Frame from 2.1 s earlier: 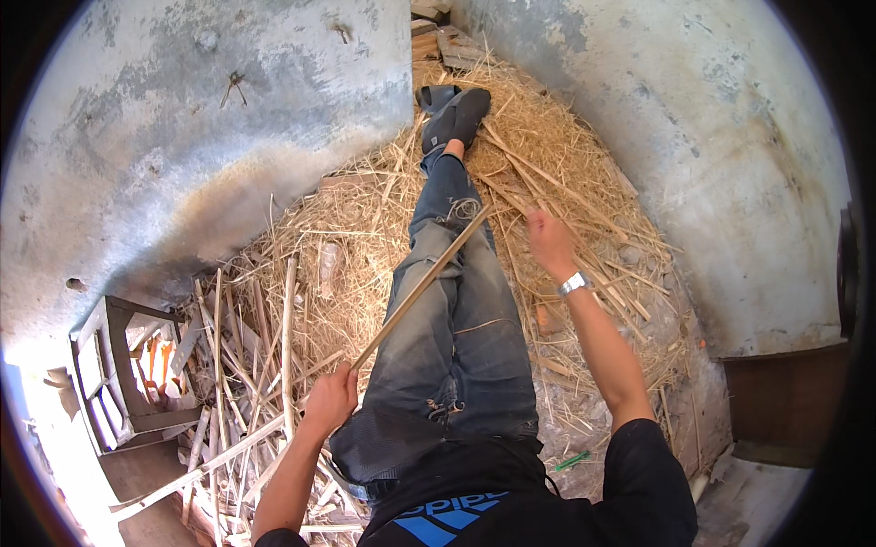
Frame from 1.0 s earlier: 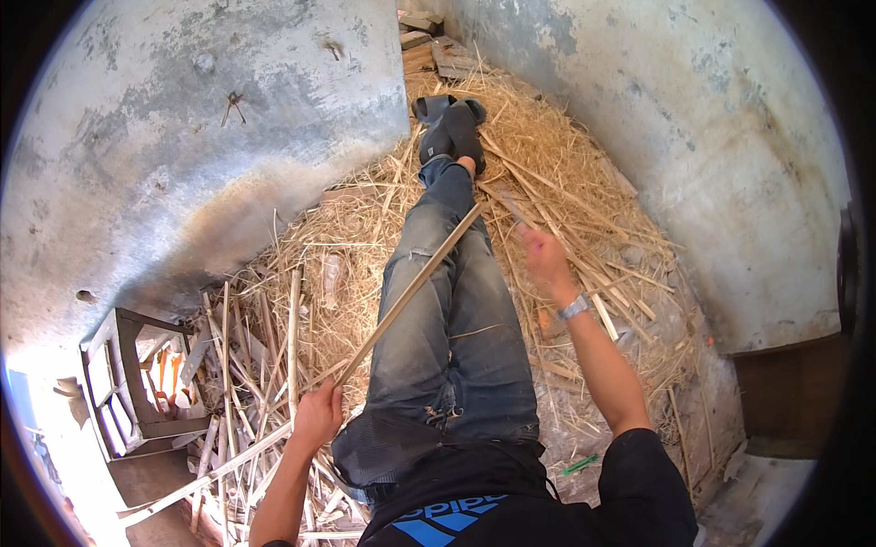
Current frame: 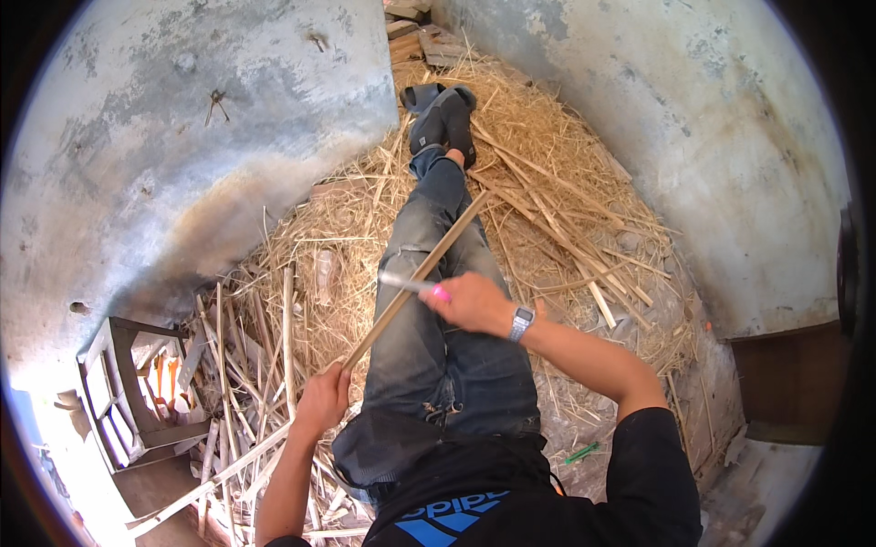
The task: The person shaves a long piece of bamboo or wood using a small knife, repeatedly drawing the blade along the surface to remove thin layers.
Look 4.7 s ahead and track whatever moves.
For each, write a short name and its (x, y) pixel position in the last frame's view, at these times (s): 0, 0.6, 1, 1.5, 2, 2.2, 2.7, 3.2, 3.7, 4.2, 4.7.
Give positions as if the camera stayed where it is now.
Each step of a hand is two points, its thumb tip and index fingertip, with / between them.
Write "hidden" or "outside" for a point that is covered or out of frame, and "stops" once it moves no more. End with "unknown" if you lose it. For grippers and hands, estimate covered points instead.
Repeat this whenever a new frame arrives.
long flat bamboo strip: (407, 291) (412, 293) (420, 291) (407, 314) (409, 302) (394, 307) (406, 295) (401, 283) (404, 290) (407, 298) (398, 316)
small knife with pink handle: (427, 289) (427, 296) (473, 235) (562, 219) (427, 314) (490, 245) (449, 284) (459, 261) (481, 205) (504, 190) (510, 201)
left hand: (347, 373)/(340, 382) (359, 368)/(358, 359) (359, 368)/(359, 354) (343, 389)/(344, 375) (346, 372)/(350, 353) (337, 382)/(340, 363) (347, 370)/(348, 358) (340, 377)/(340, 366) (346, 369)/(351, 366) (351, 371)/(348, 357) (306, 428)/(300, 426)
right hand: (430, 290)/(453, 300) (423, 301)/(450, 309) (464, 241)/(484, 265) (554, 209)/(560, 233) (425, 314)/(446, 327) (497, 250)/(504, 266) (446, 289)/(457, 297) (453, 269)/(466, 284) (463, 207)/(485, 235) (486, 189)/(498, 213) (499, 194)/(506, 209)

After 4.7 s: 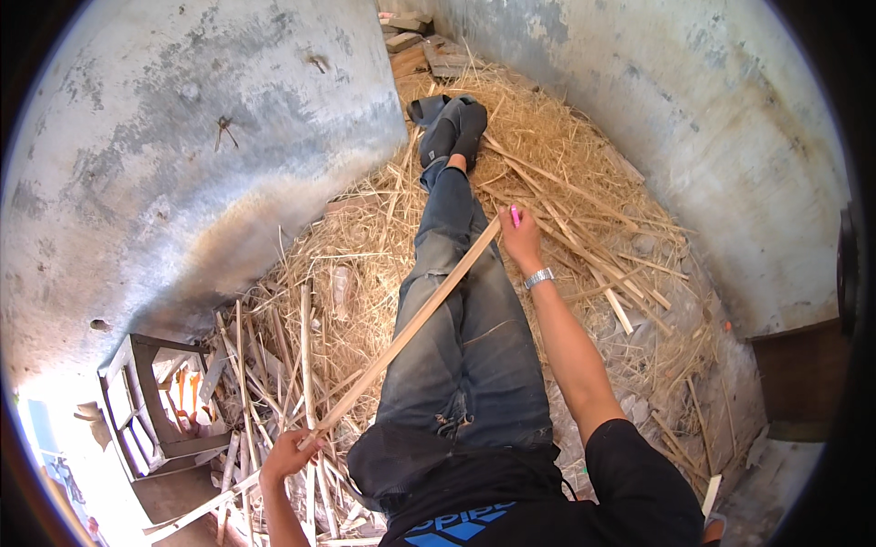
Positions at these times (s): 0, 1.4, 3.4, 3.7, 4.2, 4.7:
long flat bamboo strip: (408, 332) (416, 295) (413, 297) (421, 303) stops
small knife with pink handle: (515, 212) (421, 339) (433, 367) (542, 255) (438, 303) (439, 313)
left hand: (322, 442)/(317, 440) (391, 350)/(377, 359) (393, 345)/(379, 358) (388, 362)/(373, 375) (388, 360)/(371, 367) (387, 359)/(374, 365)
right hand: (503, 206)/(512, 220) (428, 331)/(440, 351) (437, 380)/(441, 387) (535, 259)/(537, 264) (447, 296)/(453, 306) (449, 301)/(457, 310)

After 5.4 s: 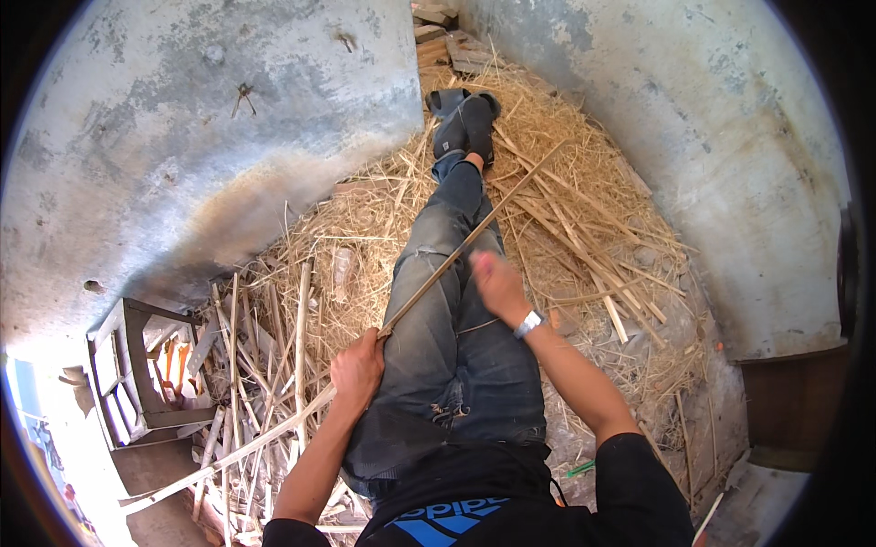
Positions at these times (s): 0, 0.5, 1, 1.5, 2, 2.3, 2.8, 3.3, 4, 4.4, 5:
small knife with pink handle: (476, 258) (441, 292) (450, 290) (454, 274) (435, 316) (437, 290) (412, 323) (452, 285) (400, 355) (518, 252) (459, 268)
left hand: (379, 342)/(373, 341) (377, 347)/(377, 328) (383, 345)/(384, 337) (389, 335)/(387, 335) (394, 334)/(387, 331) (393, 335)/(385, 323) (395, 337)/(397, 326) (388, 347)/(387, 324) (394, 345)/(391, 332) (384, 347)/(375, 357) (383, 343)/(370, 353)
right hand: (477, 257)/(484, 268) (445, 288)/(453, 296) (457, 290)/(463, 301) (453, 287)/(460, 308) (444, 309)/(450, 339) (427, 300)/(441, 312) (412, 335)/(422, 339) (437, 295)/(434, 299) (393, 354)/(390, 366) (510, 250)/(523, 249) (458, 271)/(471, 277)

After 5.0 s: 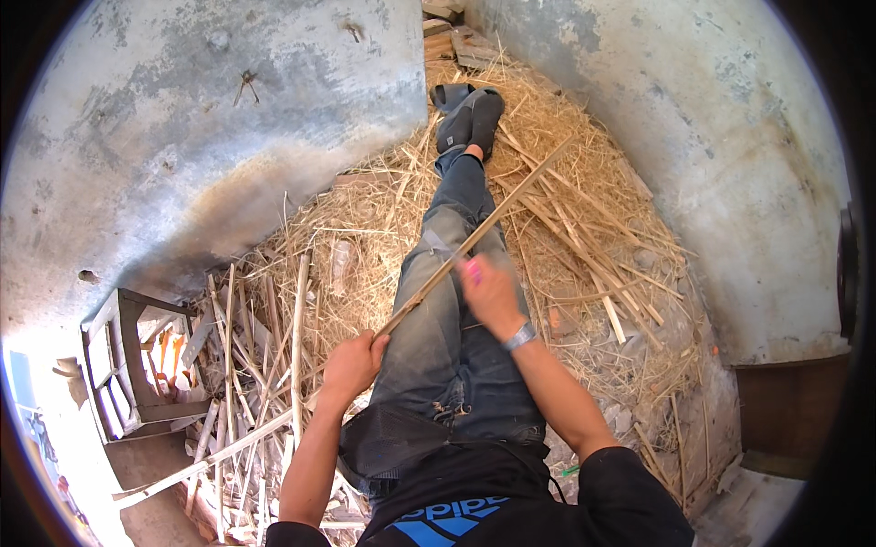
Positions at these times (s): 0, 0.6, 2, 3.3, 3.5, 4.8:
small knife with pink handle: (464, 264) (470, 271) (432, 288) (369, 366) (411, 289) (439, 293)
left hand: (385, 338)/(370, 348) (392, 331)/(379, 342) (393, 333)/(383, 340) (398, 337)/(392, 342) (393, 332)/(387, 344) (397, 328)/(387, 348)
right hand: (463, 267)/(476, 274) (465, 270)/(473, 283) (421, 309)/(431, 300) (388, 350)/(390, 343) (407, 301)/(420, 306) (439, 294)/(451, 302)

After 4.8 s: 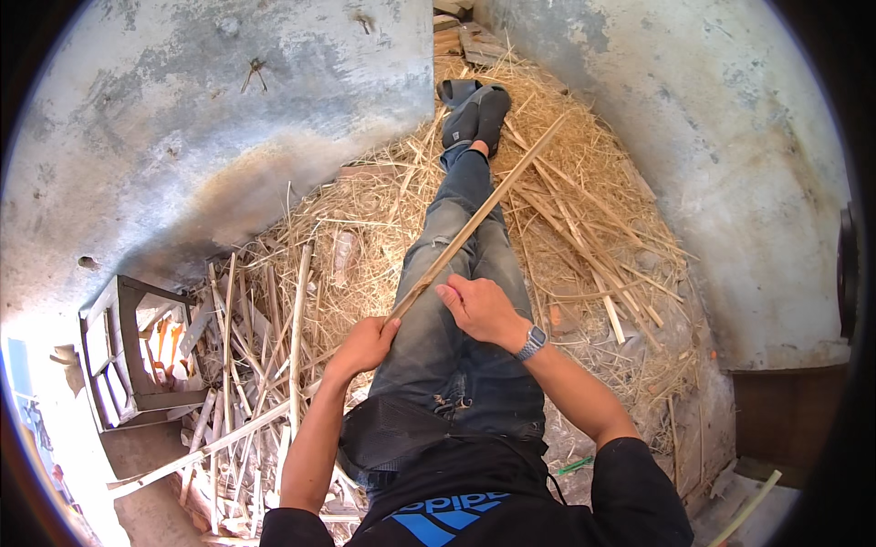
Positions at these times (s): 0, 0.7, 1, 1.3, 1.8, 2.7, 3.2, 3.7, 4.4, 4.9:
long flat bamboo strip: (435, 269) (435, 273) (436, 271) (437, 273) (437, 270) (431, 265) (437, 266) (441, 264) (437, 271) (442, 286)
small knife with pink handle: (441, 286) (439, 285) (464, 247) (440, 259) (434, 280) (455, 260) (503, 219) (479, 238) (439, 304) (510, 242)
left hand: (398, 320)/(387, 341) (399, 320)/(388, 335) (399, 322)/(388, 334) (397, 323)/(385, 333) (397, 322)/(385, 333) (394, 324)/(381, 344) (394, 322)/(379, 342) (396, 320)/(382, 338) (376, 344)/(363, 356) (378, 360)/(364, 385)
right hand: (441, 287)/(452, 295) (442, 288)/(459, 295) (454, 255)/(461, 258) (442, 281)/(439, 263) (444, 280)/(439, 279) (451, 264)/(456, 258) (506, 218)/(507, 237) (471, 249)/(477, 265) (448, 297)/(457, 307) (489, 240)/(489, 254)

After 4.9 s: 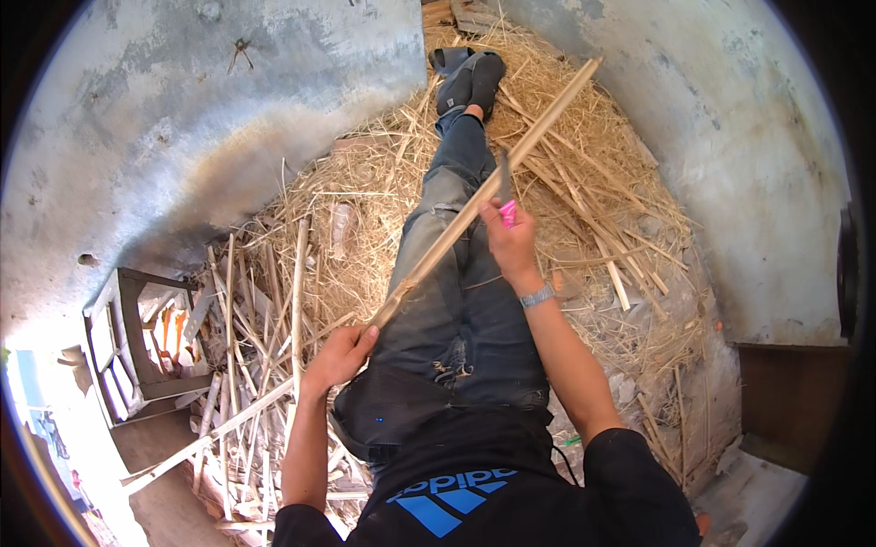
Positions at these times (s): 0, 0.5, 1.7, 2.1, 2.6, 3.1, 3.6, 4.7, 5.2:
long flat bamboo strip: (438, 250) (434, 259) (446, 217) (452, 204) (443, 193) (457, 200) (484, 207) (436, 226) (426, 237)
small knife with pink handle: (506, 202) (465, 227) (469, 218) (506, 179) (473, 206) (475, 183) (609, 98) (551, 153) (439, 253)
left hand: (377, 329)/(363, 355) (375, 319)/(371, 336) (397, 283)/(391, 303) (399, 277)/(392, 295) (396, 270)/(397, 290) (387, 287)/(406, 319) (354, 336)/(356, 361) (322, 346)/(316, 358) (325, 352)/(319, 363)
right hand: (485, 201)/(486, 216) (462, 226)/(467, 246) (468, 225)/(480, 247) (495, 187)/(502, 211) (464, 217)/(477, 236) (446, 202)/(474, 207) (576, 93)/(586, 123) (554, 154)/(554, 174) (440, 254)/(462, 255)

